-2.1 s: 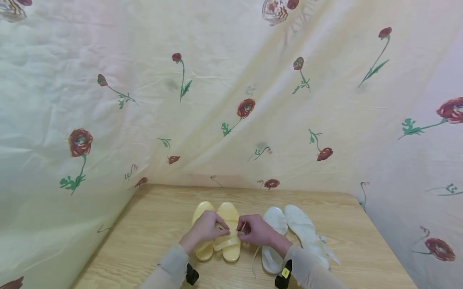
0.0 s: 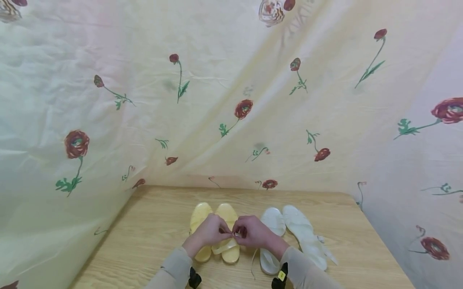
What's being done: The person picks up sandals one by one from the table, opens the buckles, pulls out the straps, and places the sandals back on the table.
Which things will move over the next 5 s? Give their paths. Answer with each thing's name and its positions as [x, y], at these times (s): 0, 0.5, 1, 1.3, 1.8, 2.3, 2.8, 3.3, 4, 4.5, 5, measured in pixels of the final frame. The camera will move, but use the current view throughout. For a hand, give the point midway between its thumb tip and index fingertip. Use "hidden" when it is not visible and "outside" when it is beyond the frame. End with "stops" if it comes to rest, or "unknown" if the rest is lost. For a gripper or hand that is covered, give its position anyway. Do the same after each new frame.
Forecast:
left hand: [240, 236] [237, 237] [237, 237] [232, 238] [242, 229] [269, 240] [273, 246] [274, 240] [274, 241] [276, 244] [275, 246]
right hand: [242, 237] [244, 237] [245, 237] [245, 237] [251, 228] [275, 234] [275, 241] [273, 240] [275, 243] stops

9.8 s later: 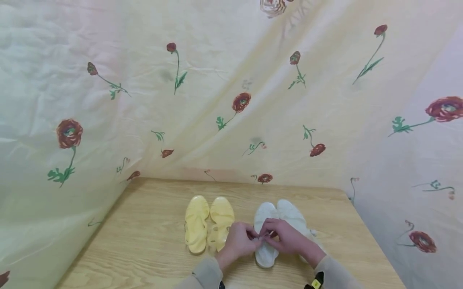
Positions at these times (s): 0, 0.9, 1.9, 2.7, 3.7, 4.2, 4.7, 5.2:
left hand: [269, 240] [272, 239] [270, 237] [271, 239] [252, 221] [251, 223] [272, 237] [272, 238]
right hand: [270, 238] [269, 239] [274, 232] [274, 236] [254, 223] [274, 230] [272, 237] [273, 239]

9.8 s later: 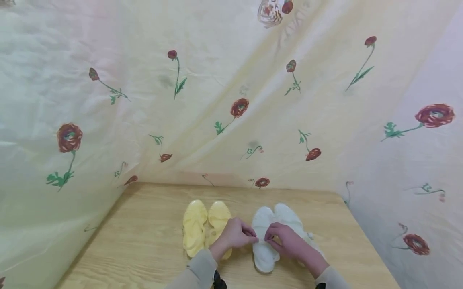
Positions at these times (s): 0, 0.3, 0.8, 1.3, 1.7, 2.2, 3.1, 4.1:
left hand: [264, 240] [267, 240] [266, 240] [267, 240] [265, 239] [265, 239] [256, 226] [293, 227]
right hand: [271, 241] [271, 238] [270, 240] [266, 239] [272, 240] [270, 231] [272, 222] [311, 229]

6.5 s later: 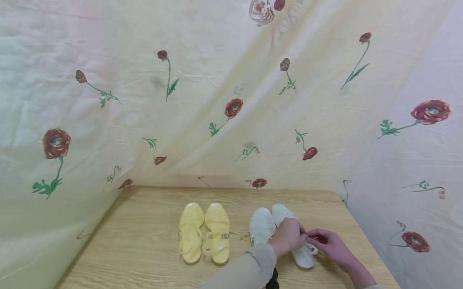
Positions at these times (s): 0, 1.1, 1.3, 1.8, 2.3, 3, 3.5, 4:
left hand: [314, 236] [309, 243] [305, 245] stops
right hand: [313, 238] [307, 245] [304, 245] [306, 251] stops

